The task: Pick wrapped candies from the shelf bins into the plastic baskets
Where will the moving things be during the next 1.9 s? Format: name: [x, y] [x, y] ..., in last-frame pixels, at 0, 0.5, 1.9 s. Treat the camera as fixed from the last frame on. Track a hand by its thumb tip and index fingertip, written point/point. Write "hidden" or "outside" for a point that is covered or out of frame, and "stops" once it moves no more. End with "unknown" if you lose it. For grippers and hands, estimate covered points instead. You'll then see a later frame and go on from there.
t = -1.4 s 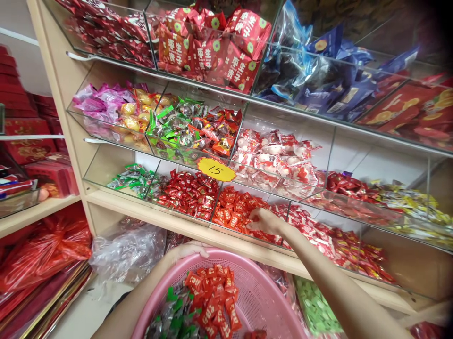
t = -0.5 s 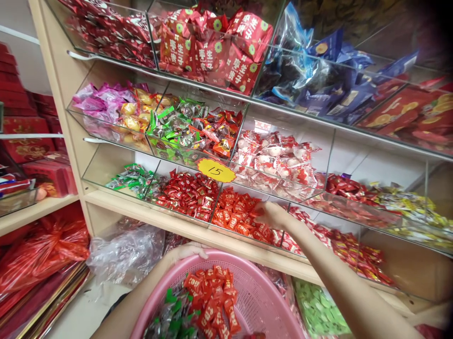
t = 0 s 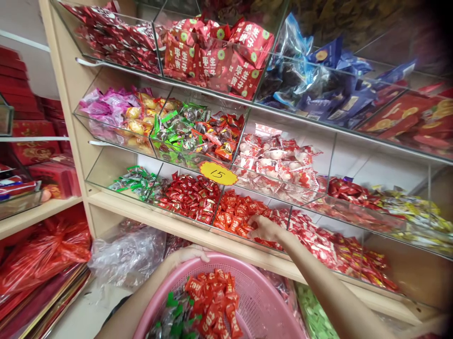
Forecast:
pink plastic basket: [221, 305] [221, 306] [214, 319]
right hand: [250, 236]/[250, 228] [250, 234]/[251, 227] [235, 317]/[233, 307]

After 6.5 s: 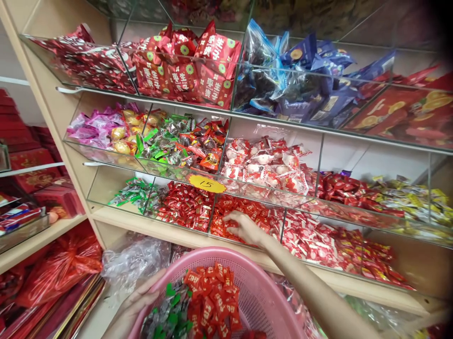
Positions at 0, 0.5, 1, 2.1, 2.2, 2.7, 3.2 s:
pink plastic basket: [216, 303] [215, 299] [217, 303] [209, 315] stops
handful of orange-red wrapped candies: hidden hidden [221, 225] [213, 273] [206, 293] [203, 301] hidden
left hand: [156, 281]/[162, 273] [151, 279]/[161, 274] [158, 283]/[164, 270] [161, 288]/[167, 269] stops
right hand: [229, 228]/[222, 221] [220, 224]/[218, 219] [220, 230]/[223, 228] [211, 281]/[213, 278] [209, 304]/[210, 298] [206, 314]/[204, 301] [205, 319]/[197, 299]

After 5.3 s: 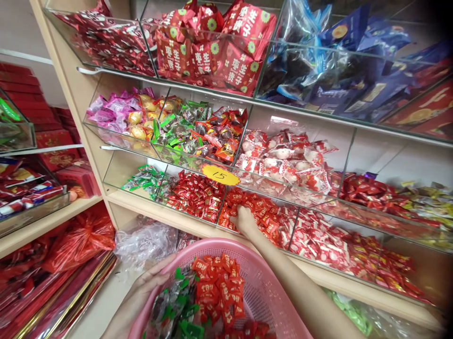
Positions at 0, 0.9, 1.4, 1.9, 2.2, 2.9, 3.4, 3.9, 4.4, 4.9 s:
handful of orange-red wrapped candies: [236, 213] [209, 254] hidden hidden hidden hidden hidden hidden hidden hidden
right hand: [233, 218]/[235, 215] [212, 261]/[209, 253] [221, 259]/[217, 254] [256, 208]/[252, 204] [248, 196]/[250, 193] [240, 221]/[239, 212] [248, 217]/[248, 215] [247, 227]/[248, 223] [231, 215]/[238, 210] [236, 214]/[243, 215]

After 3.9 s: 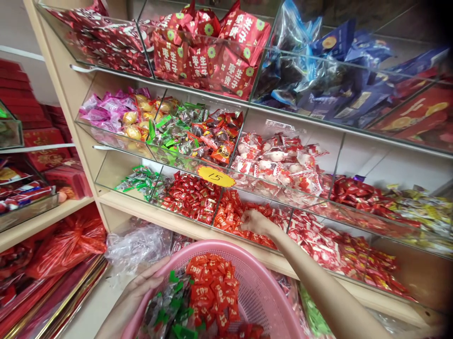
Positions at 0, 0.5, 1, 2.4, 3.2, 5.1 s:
pink plastic basket: [214, 299] [214, 300] [213, 307] [209, 310] [213, 305] [213, 305]
handful of orange-red wrapped candies: hidden hidden [235, 209] [215, 281] hidden hidden
right hand: [242, 229]/[243, 225] [226, 217]/[234, 211] [232, 216]/[238, 217] [227, 294]/[219, 292] [239, 226]/[239, 224] [233, 236]/[230, 225]

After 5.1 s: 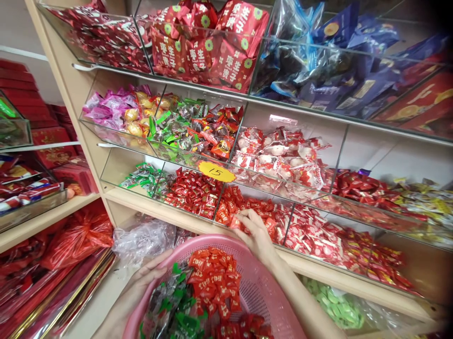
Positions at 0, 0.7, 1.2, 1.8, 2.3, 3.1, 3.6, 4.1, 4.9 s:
pink plastic basket: [214, 295] [214, 295] [213, 294] [216, 278] [213, 267] [217, 269] [218, 276] [217, 277] [216, 280]
handful of orange-red wrapped candies: [237, 223] [215, 268] [214, 262] hidden hidden hidden hidden hidden hidden
right hand: [233, 230]/[230, 219] [217, 275]/[213, 267] [212, 269]/[214, 260] [213, 245]/[215, 238] [225, 219]/[228, 215] [239, 222]/[243, 221] [236, 226]/[239, 224] [232, 225]/[239, 222] [231, 225]/[237, 221]

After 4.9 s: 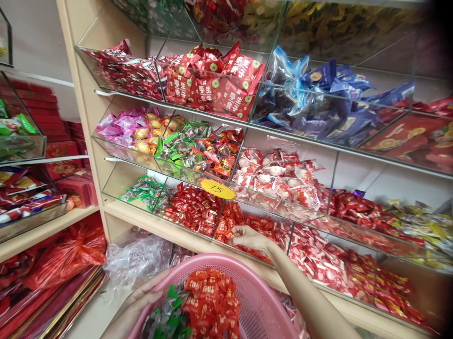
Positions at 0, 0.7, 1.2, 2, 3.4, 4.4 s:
pink plastic basket: [214, 306] [211, 303] [212, 301] [212, 301] [216, 312] [215, 316]
handful of orange-red wrapped candies: [233, 235] [203, 272] [202, 269] hidden hidden hidden
right hand: [231, 244]/[238, 240] [206, 281]/[201, 275] [203, 275]/[200, 266] [210, 283]/[204, 274] [252, 247]/[257, 246] [240, 244]/[241, 235]

